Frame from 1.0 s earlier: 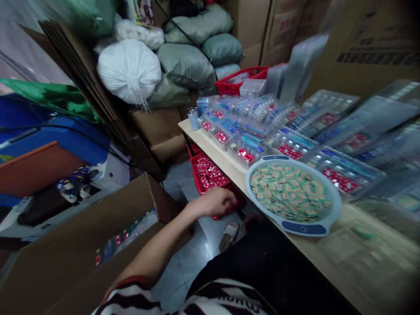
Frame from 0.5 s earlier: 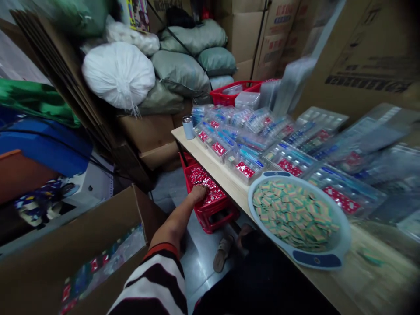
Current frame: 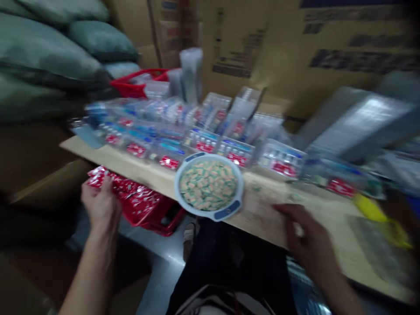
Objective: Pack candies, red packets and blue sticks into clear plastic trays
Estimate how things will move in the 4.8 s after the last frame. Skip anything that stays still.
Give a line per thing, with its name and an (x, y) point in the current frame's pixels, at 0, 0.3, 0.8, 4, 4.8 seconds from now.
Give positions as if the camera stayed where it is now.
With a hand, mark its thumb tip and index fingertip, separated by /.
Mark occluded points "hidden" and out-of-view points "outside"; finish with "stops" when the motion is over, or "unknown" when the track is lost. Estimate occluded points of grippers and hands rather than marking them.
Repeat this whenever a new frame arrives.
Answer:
red packet with white pattern: (97, 177) (258, 190) (262, 194) (263, 201) (263, 201)
red packet with white pattern: (98, 179) (266, 208) (323, 220) (296, 214) (296, 214)
blue stick: hidden hidden hidden outside (323, 222)
blue stick: hidden hidden hidden outside (355, 228)
left hand: (126, 171)/(122, 171) (275, 198)/(267, 200) (256, 194)/(263, 181) unknown
right hand: (280, 224)/(267, 213) (267, 212)/(260, 205) (332, 218)/(324, 213) outside (343, 230)/(339, 210)

